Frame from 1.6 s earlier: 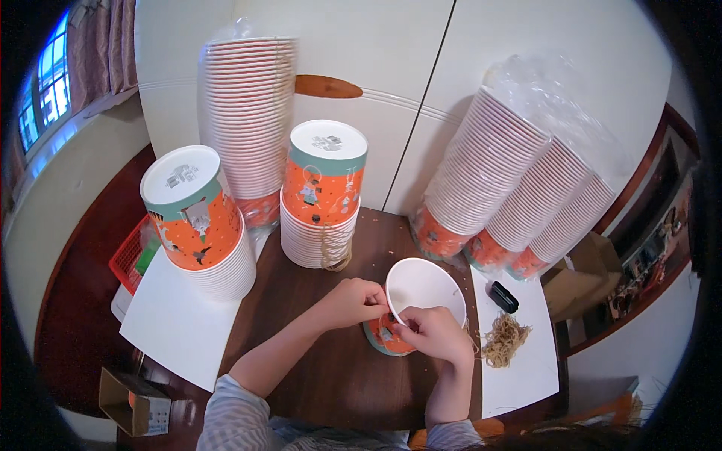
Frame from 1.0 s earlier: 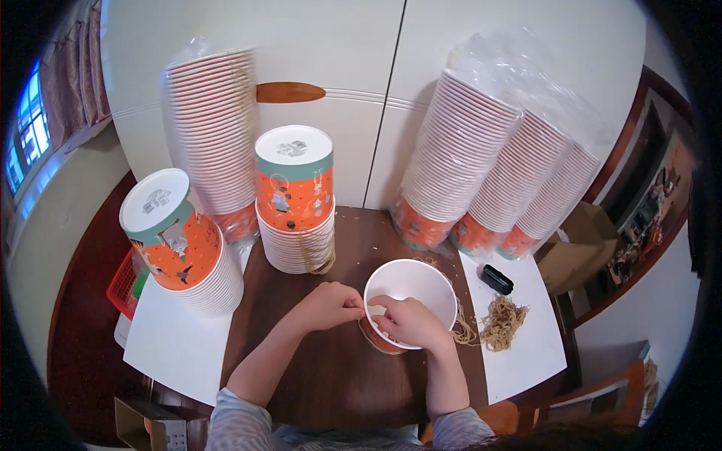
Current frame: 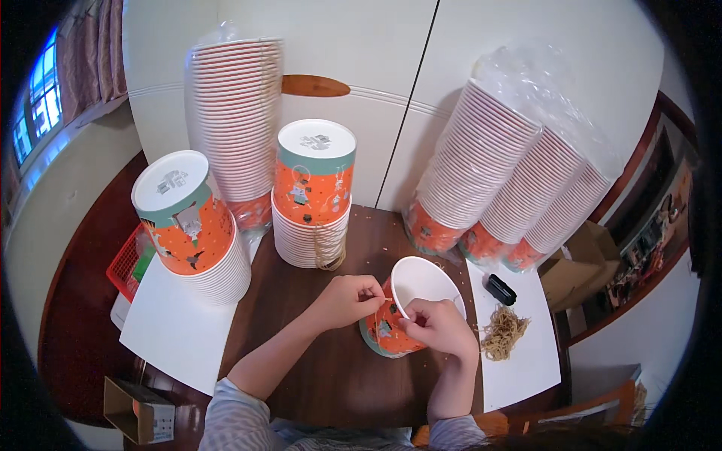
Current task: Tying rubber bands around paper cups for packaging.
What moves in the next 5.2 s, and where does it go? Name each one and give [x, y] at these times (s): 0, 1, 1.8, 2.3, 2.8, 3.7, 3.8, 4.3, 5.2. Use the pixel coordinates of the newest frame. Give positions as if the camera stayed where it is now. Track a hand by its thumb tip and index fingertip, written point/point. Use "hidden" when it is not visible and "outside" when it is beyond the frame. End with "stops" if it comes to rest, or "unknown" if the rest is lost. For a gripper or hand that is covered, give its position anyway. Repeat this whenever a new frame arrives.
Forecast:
orange printed paper bucket: [412, 306] [411, 307] [417, 309] [416, 304] [413, 307] [411, 292] [411, 294] [401, 298] [394, 295]
piece of tan twine: [378, 313] [378, 314] [370, 317] [367, 308] [363, 310] [387, 294] [386, 295] [379, 303] [385, 289]
left hand: [380, 301]/[378, 301] [380, 302]/[378, 302] [376, 306]/[371, 302] [366, 300]/[364, 298] [363, 301]/[361, 298] [370, 319]/[370, 320] [368, 327]/[370, 327] [372, 344]/[401, 327] [374, 302]/[372, 301]
right hand: [403, 322]/[411, 321] [402, 323]/[411, 323] [386, 316]/[386, 307] [374, 306]/[378, 303] [369, 307]/[377, 305] [399, 292]/[400, 292] [400, 292]/[402, 290] [395, 297]/[395, 296] [377, 366]/[380, 357]

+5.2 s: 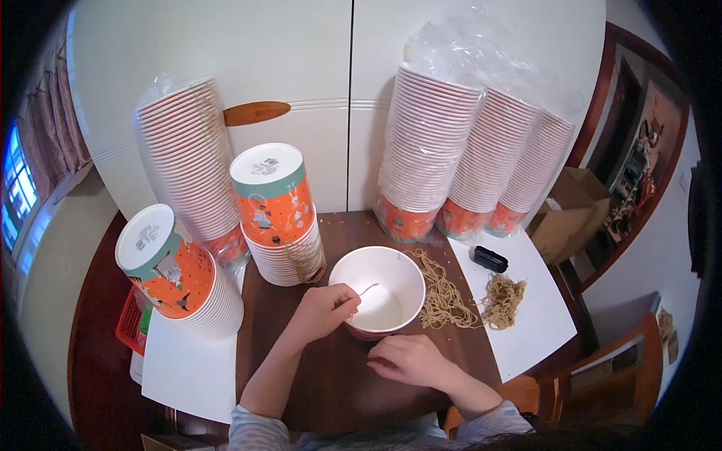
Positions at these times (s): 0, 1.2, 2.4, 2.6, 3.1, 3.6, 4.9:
orange printed paper bucket: [377, 292] [377, 295] [357, 294] [357, 293] [358, 293] [352, 288] [346, 286]
piece of tan twine: [367, 289] [389, 305] [368, 260] [376, 266] [387, 276] [390, 304] [378, 297]
left hand: [359, 303]/[357, 303] [372, 312]/[371, 310] [382, 301]/[380, 305] [389, 307]/[389, 311] [391, 306]/[392, 311] [384, 296]/[385, 302] [372, 299]/[365, 294]
right hand: [376, 363]/[377, 355] [402, 304]/[403, 296] [388, 272]/[388, 268] [383, 274]/[381, 269] [397, 278]/[398, 271] [398, 304]/[401, 299] [385, 298]/[394, 290]

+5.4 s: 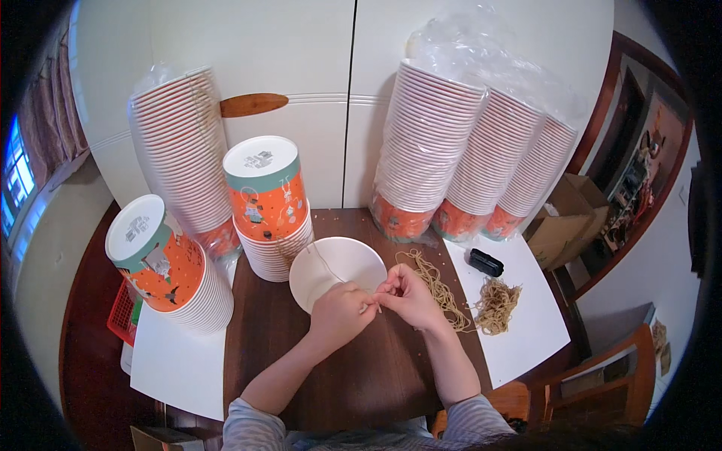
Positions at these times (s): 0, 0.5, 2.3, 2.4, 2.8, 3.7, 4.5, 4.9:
left hand: [377, 308]/[369, 306] [373, 303]/[369, 302] [367, 298]/[363, 283] stops
right hand: [375, 295]/[387, 283] [377, 294]/[390, 281] [377, 292]/[385, 282] [376, 292]/[385, 283] [373, 291]/[380, 286] [376, 297]/[376, 292] stops

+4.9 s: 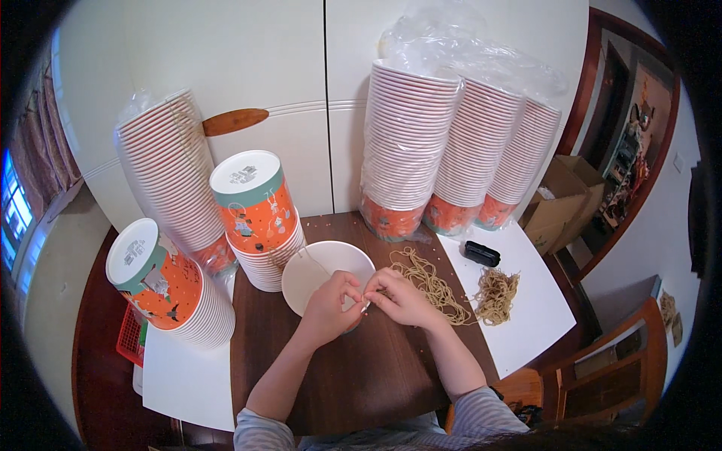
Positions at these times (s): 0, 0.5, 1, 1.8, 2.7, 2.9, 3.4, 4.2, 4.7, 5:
orange printed paper bucket: [328, 286] [327, 286] [328, 285] [322, 283] [322, 283] [323, 284] [325, 288] [343, 293] [346, 294] [354, 289]
piece of tan twine: [327, 271] [329, 269] [337, 272] [335, 273] [333, 273] [329, 272] [336, 277] [357, 307] [359, 309] [368, 306]
left hand: [364, 304]/[355, 286] [355, 296]/[352, 287] [365, 304]/[358, 301] [359, 297]/[355, 297] [352, 296]/[347, 295] [353, 296]/[349, 295] [353, 313]/[350, 309] [356, 349]/[358, 340] [360, 346]/[357, 342] [355, 339]/[354, 336]
right hand: [368, 298]/[370, 293] [368, 299]/[369, 294] [371, 295]/[371, 291] [370, 298]/[371, 294] [367, 301]/[370, 297] [365, 305]/[367, 301] [372, 312]/[373, 304] [370, 347]/[369, 343] [372, 349]/[373, 351] [377, 350]/[376, 353]

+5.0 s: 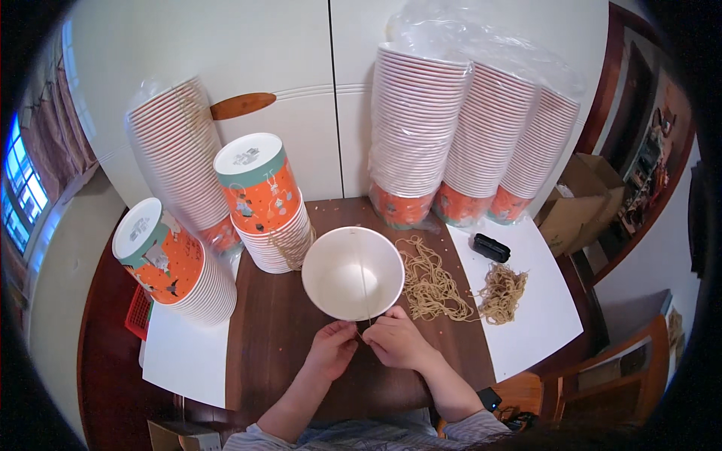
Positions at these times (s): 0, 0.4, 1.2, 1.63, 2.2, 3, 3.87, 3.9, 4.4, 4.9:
orange printed paper bucket: [353, 275] [368, 272] [366, 275] [366, 277] [366, 279] [346, 334] [297, 225] [287, 209] [252, 140] [237, 175]
piece of tan twine: [365, 293] [383, 300] [347, 325] [347, 325] [348, 323] [376, 284] hidden hidden hidden hidden
left hand: [351, 326]/[350, 323] [341, 315]/[341, 312] [342, 313]/[342, 312] [345, 310]/[343, 311] [319, 312]/[320, 298] [322, 296]/[323, 272] [250, 242]/[263, 228] [248, 242]/[256, 227] [224, 248]/[221, 240] [240, 245]/[235, 231]
right hand: [370, 339]/[369, 342] [364, 337]/[362, 331] [358, 343]/[354, 341] [360, 344]/[356, 342] [353, 343]/[354, 338] [399, 314]/[400, 306] [371, 210]/[357, 204] [366, 199]/[354, 193] [310, 145]/[302, 147] [309, 165]/[307, 176]

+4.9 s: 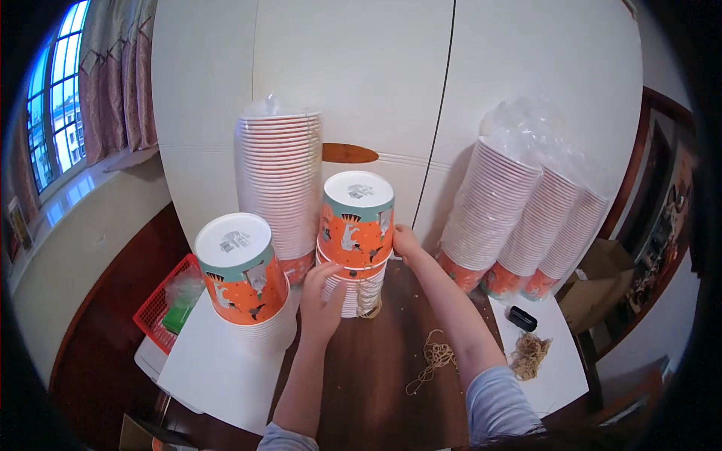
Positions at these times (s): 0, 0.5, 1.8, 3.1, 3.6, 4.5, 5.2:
orange printed paper bucket: [241, 269] [241, 269] [241, 269] [243, 271] [239, 259] [402, 343] [412, 333]
left hand: [339, 285]/[336, 271] [347, 294]/[346, 273] [350, 298]/[351, 278] [241, 274]/[229, 261] [226, 250]/[215, 238] [365, 315]/[370, 314] [378, 350]/[379, 336]
right hand: [388, 224]/[383, 234] [386, 230]/[383, 236] [383, 239]/[379, 236] [452, 348]/[454, 337] [443, 354]/[444, 345] [440, 358]/[441, 340] [440, 361]/[453, 338]

